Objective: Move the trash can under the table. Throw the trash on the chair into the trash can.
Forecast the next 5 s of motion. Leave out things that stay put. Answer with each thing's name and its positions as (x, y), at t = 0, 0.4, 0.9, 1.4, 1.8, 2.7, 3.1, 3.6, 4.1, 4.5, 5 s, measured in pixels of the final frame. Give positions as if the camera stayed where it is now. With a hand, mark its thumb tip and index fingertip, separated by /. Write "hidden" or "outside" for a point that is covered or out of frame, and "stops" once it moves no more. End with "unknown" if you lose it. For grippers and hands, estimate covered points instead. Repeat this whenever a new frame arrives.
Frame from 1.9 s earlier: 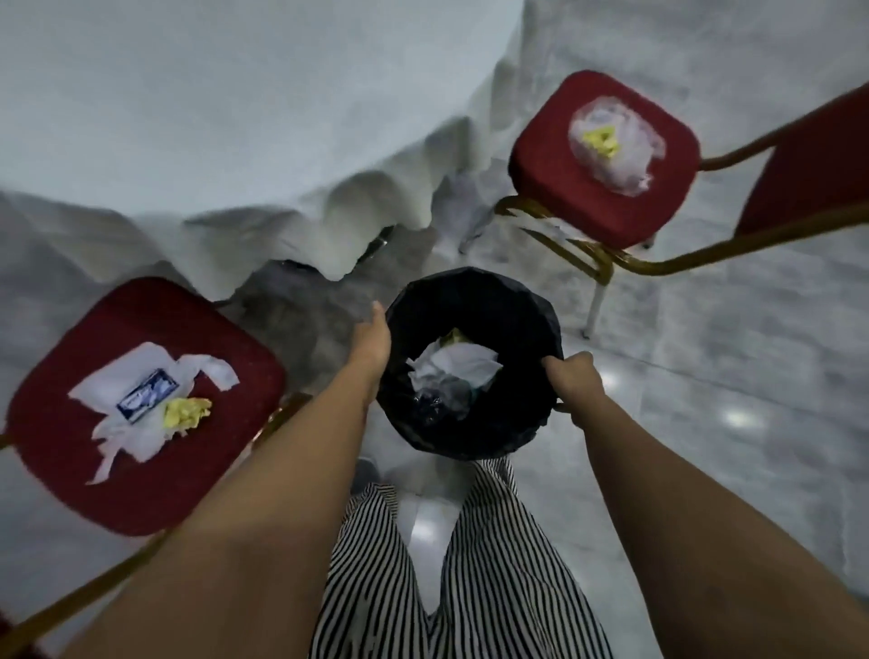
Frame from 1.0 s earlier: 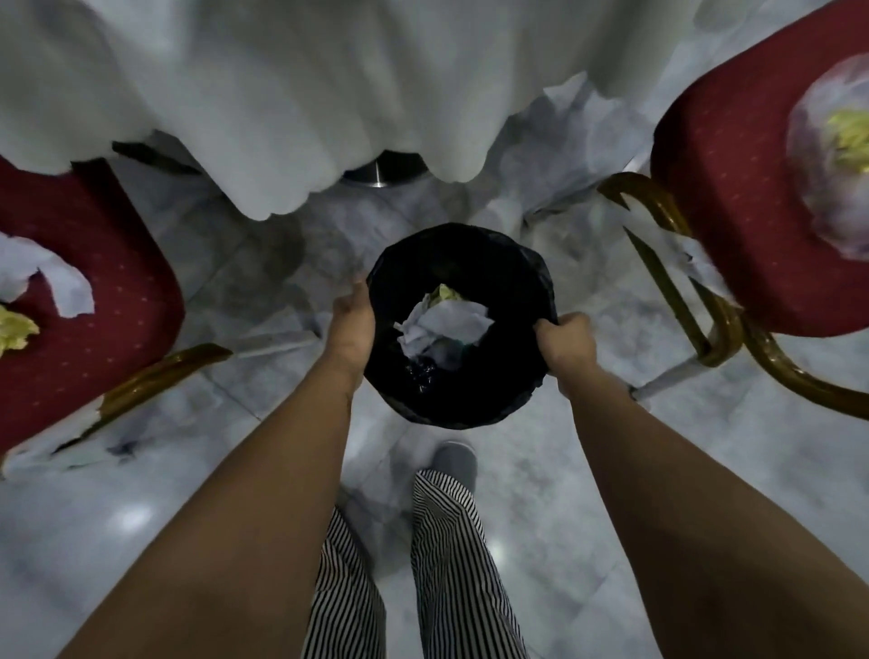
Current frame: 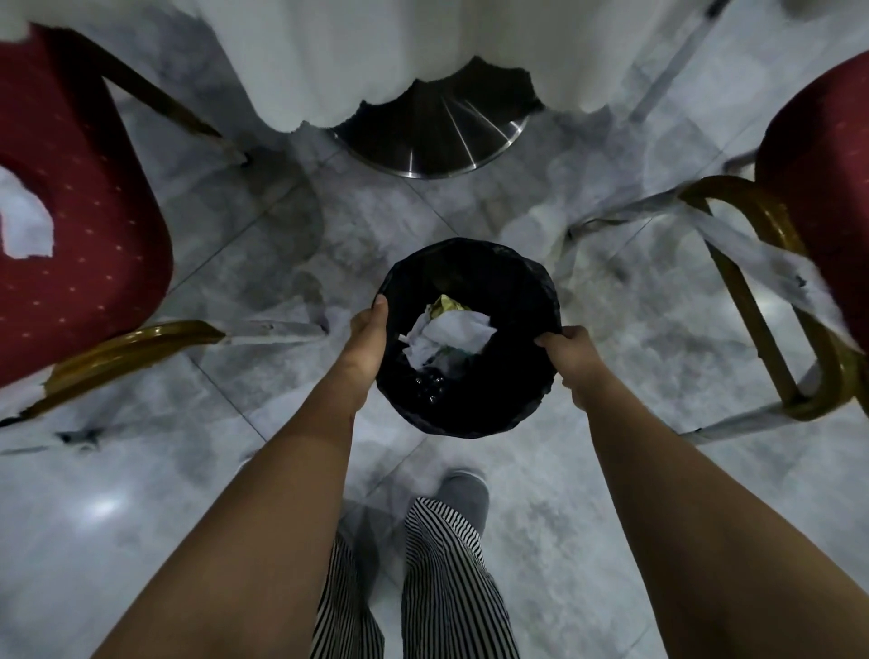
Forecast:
black trash can: (466, 337) (467, 339) (460, 319) stops
white tissue with gum pack and yellow paper: (22, 217) (22, 217) (22, 217) (22, 217) (19, 210) (24, 210) (20, 208) (137, 216) (399, 299) (477, 312) (450, 326)
left hand: (376, 294)/(375, 307) (371, 302)/(359, 310) outside outside outside outside outside outside/(19, 220) (323, 291)/(384, 325) (434, 307)/(473, 338) (463, 323)/(449, 334)
right hand: (538, 340)/(543, 344) (502, 357)/(536, 335) (190, 296)/(272, 248) outside outside outside outside outside/(17, 195) (344, 320)/(397, 315) (471, 321)/(505, 310) (498, 362)/(531, 338)

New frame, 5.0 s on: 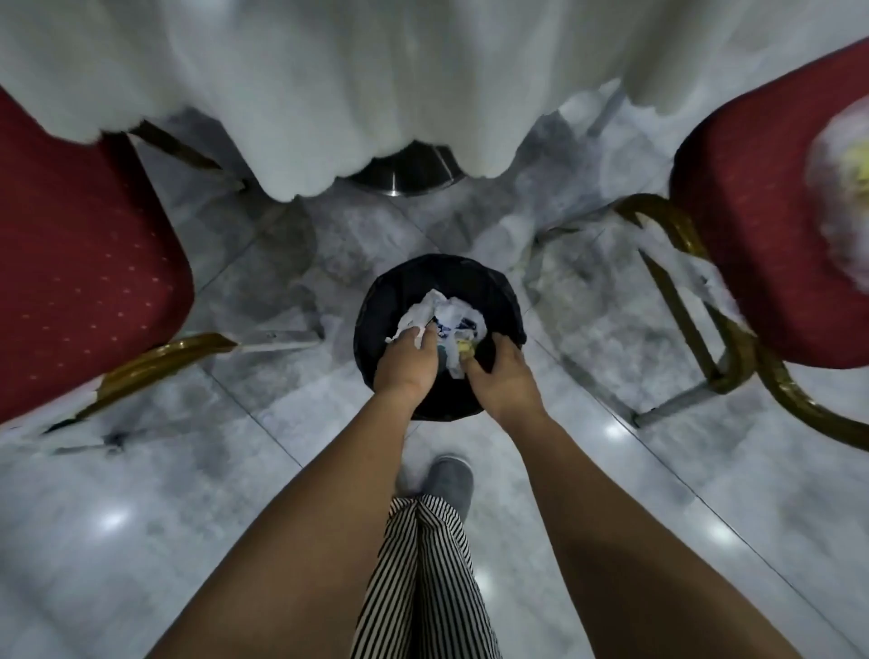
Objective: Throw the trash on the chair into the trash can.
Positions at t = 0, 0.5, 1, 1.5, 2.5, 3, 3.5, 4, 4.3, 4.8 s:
plastic bag with yellow paper: (845, 183) (845, 183) (845, 183) (822, 192) (773, 215) (511, 275) (430, 311) (435, 337) stops
left hand: (434, 321)/(426, 330) (642, 269)/(591, 231) outside/(837, 161) outside/(849, 146) (836, 222)/(784, 189) (540, 300)/(501, 270) (442, 329)/(411, 309) (433, 340)/(403, 321) (411, 343)/(378, 318) outside
right hand: (464, 352)/(494, 332) (710, 312)/(773, 286) outside outside (847, 224)/outside (540, 305)/(589, 256) (438, 342)/(476, 300) (463, 351)/(497, 318) (468, 367)/(499, 327) (232, 509)/(325, 353)

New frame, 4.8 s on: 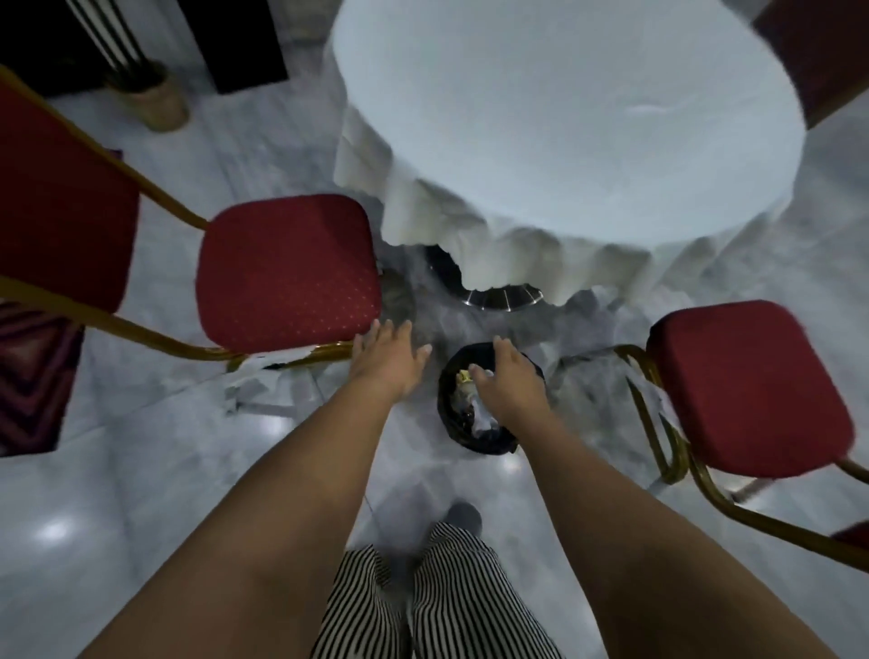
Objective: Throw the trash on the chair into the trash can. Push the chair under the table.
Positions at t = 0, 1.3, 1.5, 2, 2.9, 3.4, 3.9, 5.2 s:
red chair with gold frame: (278, 276) (278, 276) (278, 276) (256, 255) (256, 252) (261, 261) (253, 269) (312, 261)
left hand: (425, 340)/(403, 315) outside outside outside outside outside outside outside
right hand: (474, 362)/(500, 335) outside outside outside outside outside outside outside

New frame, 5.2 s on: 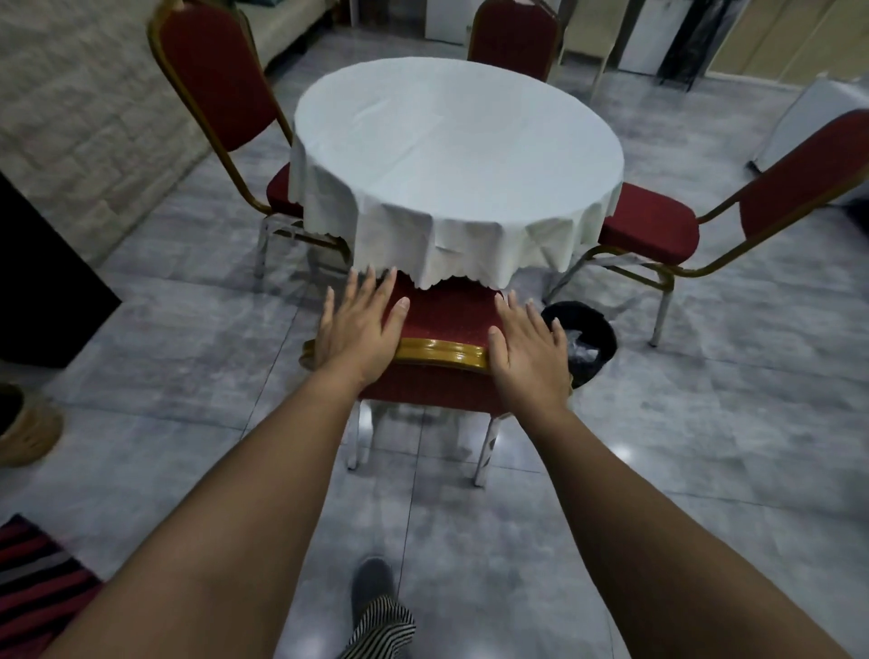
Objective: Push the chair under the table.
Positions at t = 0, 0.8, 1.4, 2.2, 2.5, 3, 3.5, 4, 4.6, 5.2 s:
red chair with gold frame: (437, 356) (442, 319) (450, 313) (451, 315) (402, 325) stops
red chair with gold frame: (699, 224) (699, 224) (699, 224) (699, 224) (699, 224) (699, 224) (699, 224) (699, 224) (699, 224) (744, 194)
left hand: (401, 299)/(390, 266) (412, 225)/(400, 201) (417, 215)/(405, 192) (469, 224)/(450, 207) (540, 242)/(514, 221) (706, 294)/(677, 276) (781, 275)/(753, 267) (847, 208)/(820, 204) outside outside/(866, 125)
right hand: (497, 328)/(502, 293) (493, 250)/(500, 226) (495, 237)/(502, 216) (530, 262)/(545, 256) (598, 295)/(615, 290) (785, 350)/(809, 346) (868, 326)/outside outside outside outside

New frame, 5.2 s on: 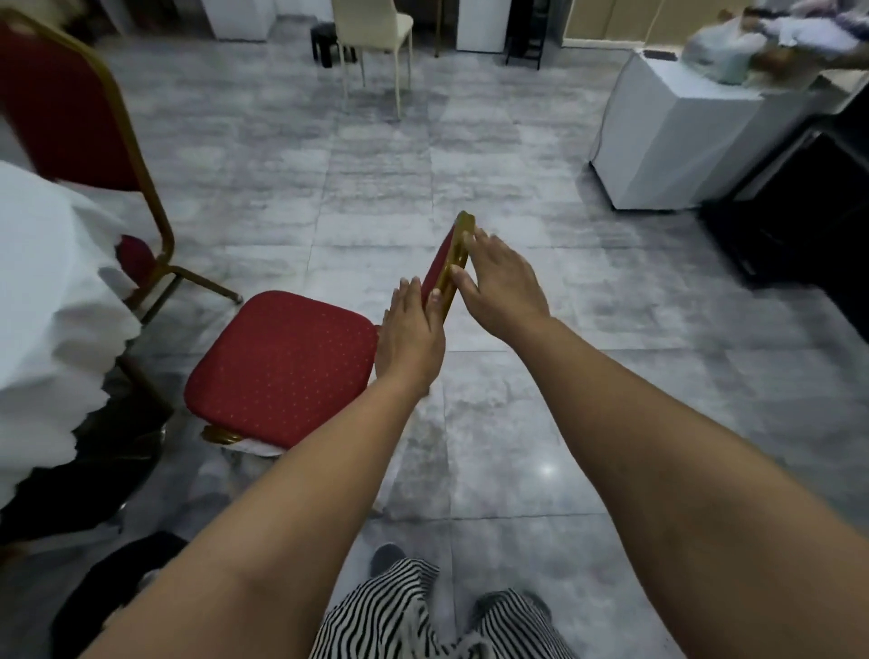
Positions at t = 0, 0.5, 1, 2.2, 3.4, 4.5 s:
red chair with gold frame: (353, 353) (345, 347) (347, 347) (360, 369) (262, 372) (194, 390)
left hand: (435, 291)/(415, 277) (403, 297)/(381, 283) (405, 296)/(380, 278) (483, 295)/(440, 299) (300, 298)/(251, 311) (139, 309)/(93, 320)
right hand: (456, 265)/(468, 232) (434, 245)/(432, 233) (436, 229)/(418, 233) (491, 216)/(455, 236) (328, 212)/(280, 219) (180, 224)/(145, 231)

